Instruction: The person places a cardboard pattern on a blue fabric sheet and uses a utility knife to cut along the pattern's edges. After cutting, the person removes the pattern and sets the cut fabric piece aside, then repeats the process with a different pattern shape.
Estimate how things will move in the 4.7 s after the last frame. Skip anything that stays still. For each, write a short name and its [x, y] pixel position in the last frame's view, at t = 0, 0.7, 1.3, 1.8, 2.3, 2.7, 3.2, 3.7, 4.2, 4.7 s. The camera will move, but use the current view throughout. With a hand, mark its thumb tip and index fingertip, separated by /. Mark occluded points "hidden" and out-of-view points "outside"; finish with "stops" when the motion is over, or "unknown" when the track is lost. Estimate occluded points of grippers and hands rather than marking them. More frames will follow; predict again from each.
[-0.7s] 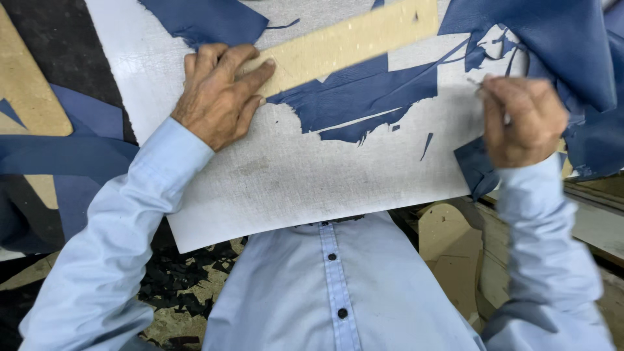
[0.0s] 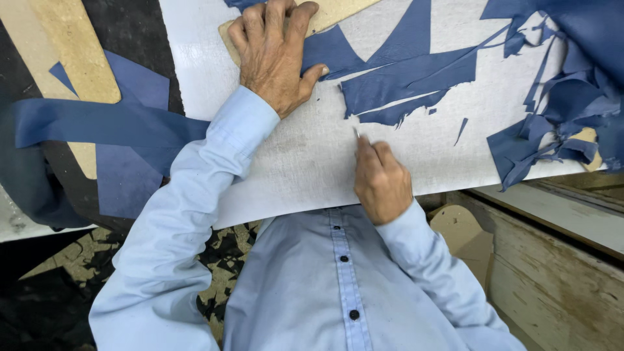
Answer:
teal utility knife: [357, 135] [396, 202] [280, 149] [399, 202] outside [486, 33] [500, 318] [617, 281] outside outside
long cardboard pattern strip: [322, 12] outside outside outside outside [359, 28] [608, 250] outside outside outside
cut blue fabric strip: [409, 80] [389, 122] [172, 153] stops
blue fabric remnant with cutouts: [336, 51] [336, 51] [336, 51] outside outside outside [377, 272] hidden hidden hidden
long ragged blue fabric sheet: [580, 68] [580, 68] [580, 68] [580, 68] [580, 68] [580, 68] [580, 68] [604, 68] [514, 71] [461, 53]
left hand: [326, 69]/[313, 7] [367, 170]/[355, 164] [157, 184]/[107, 163] outside [256, 54]/[254, 60] outside [426, 283]/[431, 253] [591, 192]/[595, 139] [496, 128]/[497, 125] [342, 98]/[337, 98]
right hand: [362, 150]/[362, 134] [400, 168]/[378, 153] [261, 134]/[269, 102] [387, 183]/[403, 167] outside [461, 34]/[472, 21] [533, 292]/[530, 285] outside outside outside

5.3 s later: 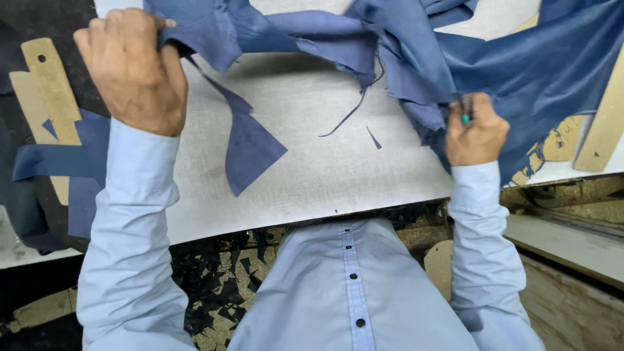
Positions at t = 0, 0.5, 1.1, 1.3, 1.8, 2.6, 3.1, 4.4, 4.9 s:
teal utility knife: [465, 115] [438, 110] [398, 102] outside [409, 57] [526, 48] [609, 41] [473, 109] [477, 88]
long ragged blue fabric sheet: [322, 39] [309, 63] [292, 92] [216, 72] [273, 33] outside [366, 36] [341, 51] [326, 46]
crumpled blue fabric sheet: [522, 83] [505, 76] [475, 64] [475, 64] [489, 71] [548, 30] [580, 8] stops
left hand: [168, 61]/[177, 49] [137, 115]/[148, 105] outside outside [122, 88]/[89, 72] outside [235, 92]/[232, 76] [311, 135]/[275, 80] [442, 98]/[431, 11]

